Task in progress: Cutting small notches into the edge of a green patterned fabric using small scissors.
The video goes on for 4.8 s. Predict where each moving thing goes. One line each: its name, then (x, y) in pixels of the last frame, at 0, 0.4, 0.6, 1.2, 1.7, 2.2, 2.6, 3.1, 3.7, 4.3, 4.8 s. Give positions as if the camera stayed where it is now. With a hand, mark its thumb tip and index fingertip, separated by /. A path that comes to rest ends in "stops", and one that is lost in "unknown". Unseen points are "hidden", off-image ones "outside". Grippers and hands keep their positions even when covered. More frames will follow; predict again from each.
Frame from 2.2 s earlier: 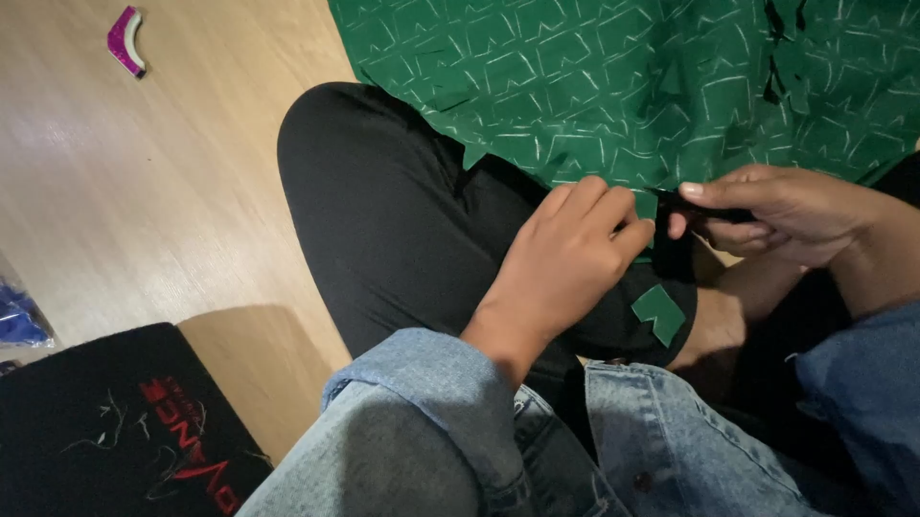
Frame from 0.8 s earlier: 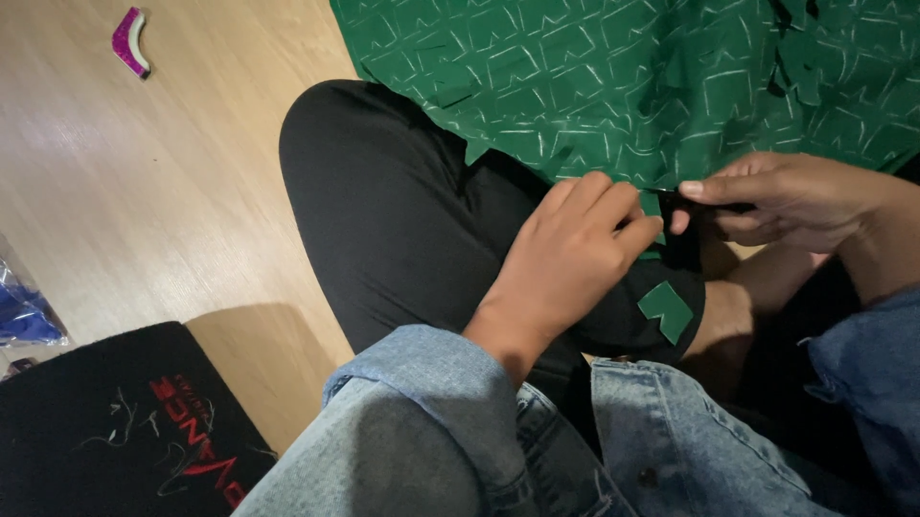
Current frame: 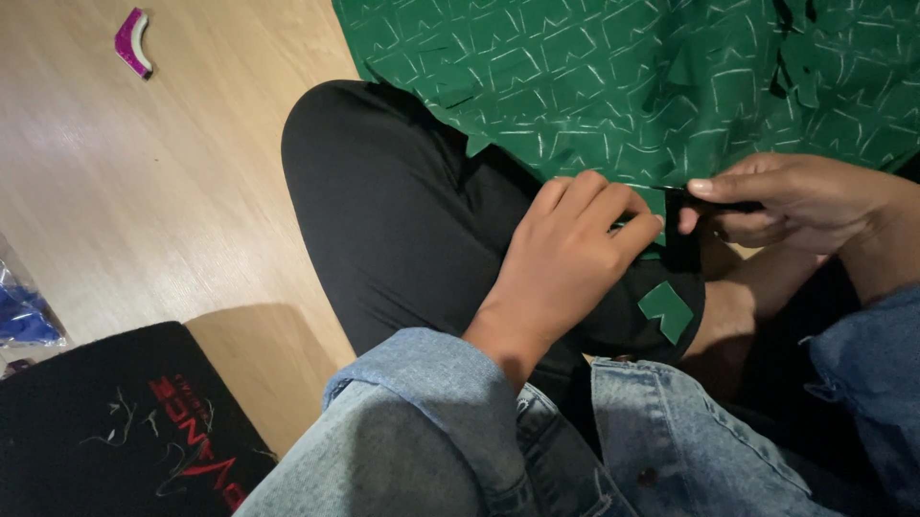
small black scissors: (699, 200) (695, 201) (696, 202) (692, 205) (686, 203) (687, 203) (675, 204) (674, 205) (674, 206) (673, 207) (667, 208)
left hand: (620, 216)/(639, 229) (620, 217)/(643, 230) (623, 218)/(641, 231) (620, 213)/(638, 234) (622, 214)/(640, 233) (624, 216)/(638, 236) (646, 221)/(636, 236) (638, 221)/(635, 237) (644, 221)/(632, 239) (618, 224)/(628, 240) (621, 215)/(619, 256)
right hand: (697, 189)/(675, 237) (692, 189)/(673, 237) (691, 191)/(674, 239) (686, 193)/(671, 244) (681, 191)/(670, 241) (682, 193)/(671, 242) (670, 191)/(664, 239) (669, 190)/(662, 239) (669, 193)/(659, 238) (667, 194)/(665, 241) (658, 194)/(659, 242)

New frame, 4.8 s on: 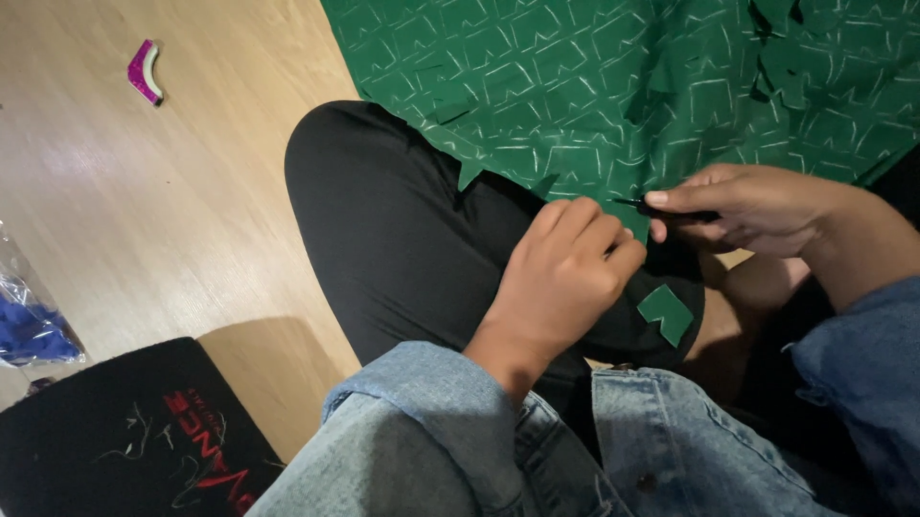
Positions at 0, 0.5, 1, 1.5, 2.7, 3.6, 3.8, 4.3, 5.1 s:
small black scissors: (661, 213) (661, 211) (657, 212) (658, 212) (653, 215) (651, 212) (640, 204) (657, 194) (668, 184)
left hand: (613, 222)/(612, 261) (607, 227)/(613, 259) (617, 224)/(614, 261) (610, 225)/(614, 260) (608, 234)/(614, 263) (615, 260)/(628, 260) (628, 254)/(644, 243) (625, 224)/(623, 217) (443, 210)/(466, 174)
right hand: (652, 199)/(655, 246) (652, 199)/(656, 245) (645, 200)/(658, 244) (651, 201)/(658, 243) (640, 202)/(663, 245) (637, 207)/(711, 211) (620, 206)/(690, 226) (638, 219)/(683, 220) (657, 215)/(690, 222)

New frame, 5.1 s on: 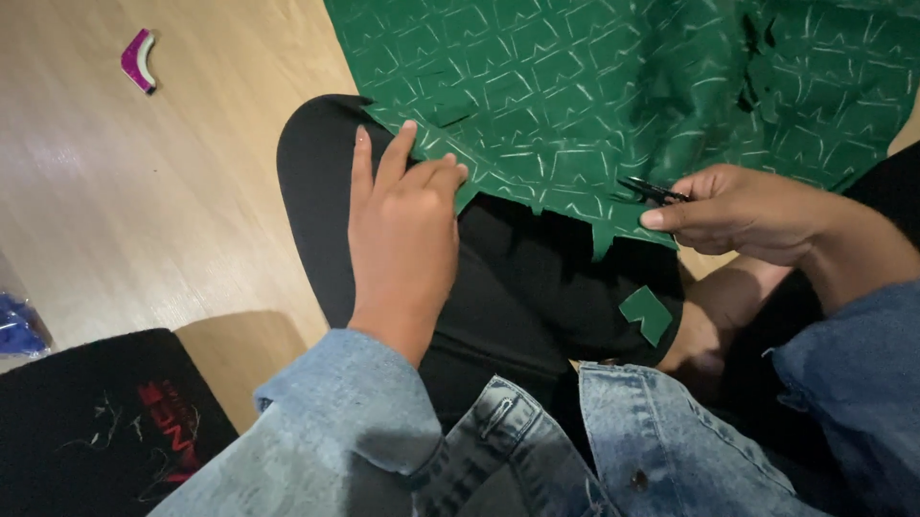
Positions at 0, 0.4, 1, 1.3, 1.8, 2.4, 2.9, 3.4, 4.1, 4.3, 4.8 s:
small black scissors: (658, 194) (653, 200) (656, 199) (660, 198) (697, 195) (692, 205) (681, 214) (680, 225) (698, 278) stops
left hand: (438, 209)/(462, 174) (426, 208)/(449, 182) (497, 229)/(493, 187) (548, 280)/(537, 200) (605, 255)/(581, 238) (635, 236)/(591, 229) (611, 235)/(630, 211) (639, 237)/(616, 209) (636, 248)/(631, 204) (638, 254)/(631, 207) (644, 255)/(632, 206)
right hand: (648, 223)/(680, 231) (649, 232)/(694, 234) (652, 231)/(704, 232) (654, 228)/(703, 233) (669, 219)/(699, 236) (669, 231)/(699, 245) (659, 240)/(687, 256) (660, 243)/(648, 254) (682, 259)/(678, 314) stops

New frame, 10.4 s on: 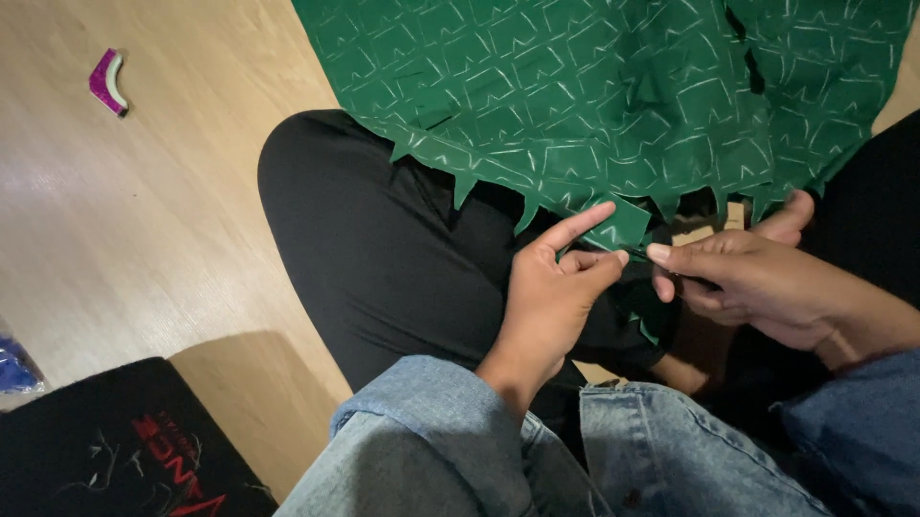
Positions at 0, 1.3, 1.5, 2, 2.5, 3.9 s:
left hand: (626, 256)/(612, 204) (626, 257)/(615, 204) (628, 257)/(616, 204) (628, 257)/(618, 206) (629, 257)/(617, 205) (605, 245)/(620, 210)

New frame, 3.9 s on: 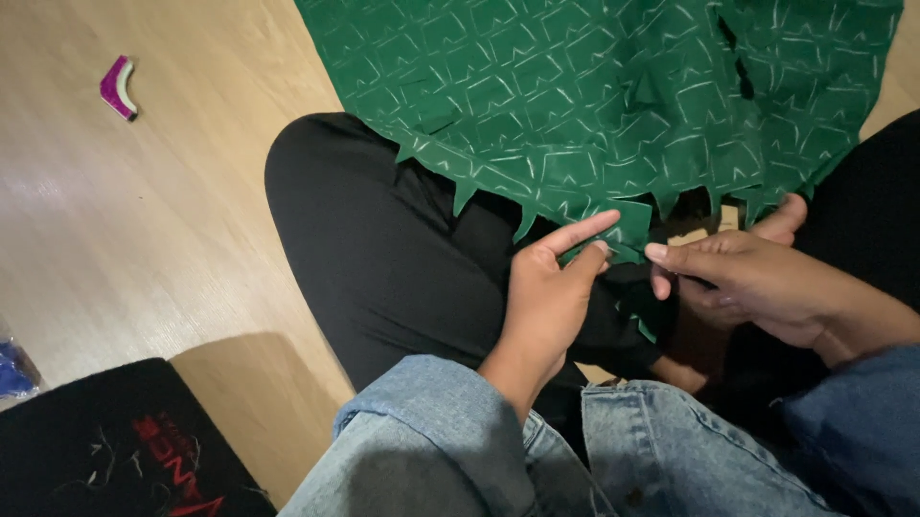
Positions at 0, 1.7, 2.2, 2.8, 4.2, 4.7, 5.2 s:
small black scissors: (667, 266) (666, 201) (668, 205) (664, 206) (664, 217) (676, 212) (687, 214)
green patterned fabric: (595, 93) (590, 97) (589, 95) (593, 96) (584, 81) stops
left hand: (603, 246)/(617, 213) (614, 243)/(626, 221) (625, 246)/(625, 229) (626, 258)/(626, 231) (626, 255)/(620, 230) (636, 257)/(628, 224) (635, 266)/(630, 223)
right hand: (651, 250)/(661, 300) (643, 216)/(673, 231) (635, 231)/(655, 241) (632, 230)/(658, 242) (628, 239)/(647, 254) (641, 236)/(664, 265) (672, 218)/(674, 279)

